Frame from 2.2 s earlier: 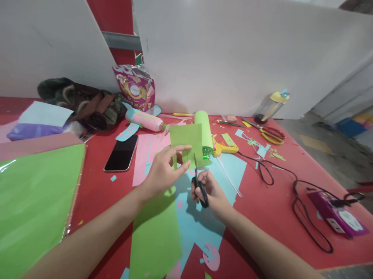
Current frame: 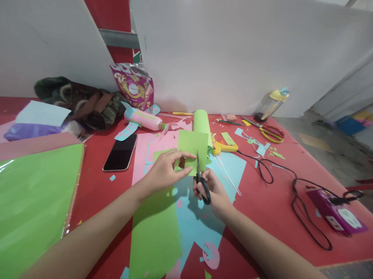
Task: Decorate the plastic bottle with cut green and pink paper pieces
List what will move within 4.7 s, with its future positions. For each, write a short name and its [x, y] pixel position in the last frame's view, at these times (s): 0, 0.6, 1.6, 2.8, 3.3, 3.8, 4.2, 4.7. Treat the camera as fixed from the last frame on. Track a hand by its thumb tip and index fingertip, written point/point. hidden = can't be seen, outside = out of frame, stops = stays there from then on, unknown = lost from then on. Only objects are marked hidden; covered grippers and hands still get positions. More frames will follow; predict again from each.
black-handled scissors: [200, 179] [199, 180] [197, 182] [189, 194] [190, 196] [189, 197] [189, 197] [194, 184]
small green paper piece: [192, 150] [193, 150] [191, 152] [178, 165] [176, 170] [175, 173] [174, 176] [180, 179]
left hand: [191, 167]/[195, 160] [189, 167]/[193, 159] [178, 168]/[190, 163] [154, 175]/[171, 175] [154, 178]/[169, 181] unknown
right hand: [198, 181]/[204, 181] [197, 183]/[206, 183] [196, 187]/[203, 185] [188, 202]/[199, 194] [189, 206]/[198, 195] [189, 207]/[200, 195] [189, 206]/[199, 195] [194, 188]/[201, 187]

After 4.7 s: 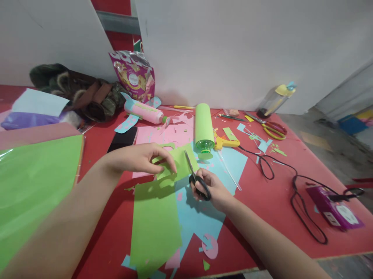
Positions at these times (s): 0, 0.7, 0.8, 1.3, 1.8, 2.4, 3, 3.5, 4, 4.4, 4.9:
black-handled scissors: [195, 178] [209, 170] [209, 171] [214, 168] [214, 168] [213, 169] [217, 167] [218, 167] [209, 169] [198, 175] [198, 176]
small green paper piece: [181, 173] [188, 178] [189, 179] [193, 177] [195, 175] [195, 176] [195, 172] [194, 170] [187, 157] [185, 154] [186, 157]
right hand: [196, 182]/[202, 181] [195, 180]/[210, 173] [195, 181]/[210, 173] [201, 175]/[216, 170] [200, 174]/[215, 170] [199, 174]/[215, 171] [203, 170]/[218, 169] [204, 169]/[218, 168] [199, 174]/[211, 171] [200, 187]/[199, 178] [201, 184]/[198, 178]

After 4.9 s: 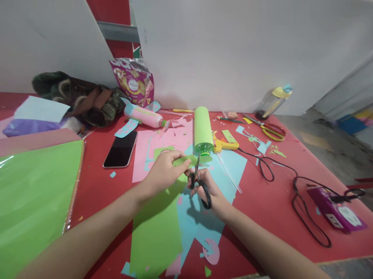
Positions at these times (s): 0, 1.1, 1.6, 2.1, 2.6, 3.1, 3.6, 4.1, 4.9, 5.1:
small green paper piece: [185, 160] [187, 162] [188, 163] [188, 163] [186, 162] [184, 161] [182, 161] [177, 162] [175, 173] [182, 186]
left hand: [191, 160]/[191, 169] [192, 163]/[192, 171] [194, 163]/[193, 171] [193, 163]/[193, 172] [191, 162]/[191, 172] [189, 162]/[189, 172] [186, 163]/[185, 172] [180, 165]/[179, 172] [175, 178]/[174, 185] [180, 188]/[178, 194]
right hand: [200, 188]/[197, 182] [201, 186]/[200, 182] [201, 186]/[200, 182] [199, 186]/[200, 182] [198, 186]/[200, 182] [197, 187]/[199, 183] [196, 187]/[199, 184] [193, 193]/[198, 187] [187, 196]/[202, 184] [187, 196]/[202, 182]

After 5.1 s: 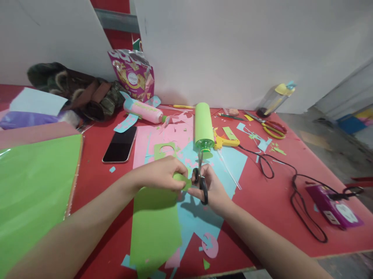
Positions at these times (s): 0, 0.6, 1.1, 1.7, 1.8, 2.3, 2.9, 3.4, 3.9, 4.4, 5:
black-handled scissors: [200, 177] [207, 173] [214, 167] [207, 170] [203, 172] [197, 178] [200, 176] [210, 169] stops
small green paper piece: [182, 181] [189, 174] [197, 166] [191, 157] [187, 153] [188, 152] [188, 152] [199, 164] stops
left hand: [181, 183]/[179, 189] [182, 167]/[181, 170] [196, 172]/[198, 176] [190, 157]/[181, 168] [187, 153]/[178, 164] [185, 153]/[181, 162] [186, 153]/[181, 164] [195, 167]/[186, 176] [190, 159]/[185, 169] [197, 172]/[200, 175] [197, 171]/[200, 174]
right hand: [188, 191]/[203, 177] [195, 180]/[208, 173] [202, 172]/[216, 170] [197, 174]/[208, 171] [198, 175]/[204, 172] [196, 186]/[198, 179] [198, 181]/[202, 176] [199, 175]/[211, 168] stops

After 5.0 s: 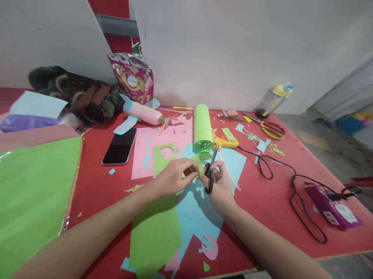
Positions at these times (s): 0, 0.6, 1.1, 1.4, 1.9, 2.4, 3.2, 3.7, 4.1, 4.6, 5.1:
black-handled scissors: [210, 170] [205, 172] [196, 179] stops
small green paper piece: [196, 164] [187, 155] [184, 148] [184, 151] [184, 156] [184, 158] [184, 160] [184, 160] [184, 158] [185, 154] [186, 154]
left hand: [196, 173]/[199, 176] [190, 162]/[192, 163] [187, 156]/[181, 137] [188, 156]/[182, 146] [190, 159]/[182, 151] [191, 160]/[182, 153] [191, 162]/[183, 157] [192, 162]/[182, 159] [192, 161]/[184, 157] [190, 159]/[184, 152] [190, 160]/[183, 152]
right hand: [198, 174]/[212, 170] [195, 175]/[207, 172] [197, 187]/[199, 178] [196, 186]/[199, 179] [197, 184]/[198, 180] [196, 184]/[198, 180] [189, 183]/[196, 182] [189, 184]/[196, 182] [190, 184]/[197, 182] [191, 184]/[197, 182] [197, 187]/[198, 182]

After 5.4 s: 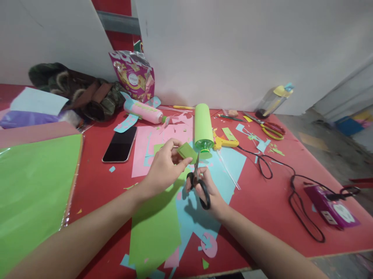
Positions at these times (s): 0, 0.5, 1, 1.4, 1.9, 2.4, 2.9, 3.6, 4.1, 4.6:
black-handled scissors: [196, 179] [196, 179] [195, 180] [194, 181] [193, 184] [193, 185] stops
small green paper piece: [187, 152] [187, 152] [186, 152] [185, 152] [183, 153] [183, 155] [183, 156] [181, 155] [181, 156] [182, 158]
left hand: [191, 159]/[184, 151] [190, 159]/[184, 151] [190, 159]/[184, 151] [189, 160]/[182, 150] [186, 162]/[180, 150] [186, 165]/[181, 152] [186, 166]/[181, 153] [185, 166]/[180, 154] [184, 167]/[181, 154] [183, 169]/[182, 155]
right hand: [198, 185]/[198, 180] [198, 185]/[198, 180] [197, 186]/[197, 181] [195, 187]/[196, 181] [192, 190]/[194, 182] [194, 193]/[194, 183] [194, 194]/[194, 184] stops

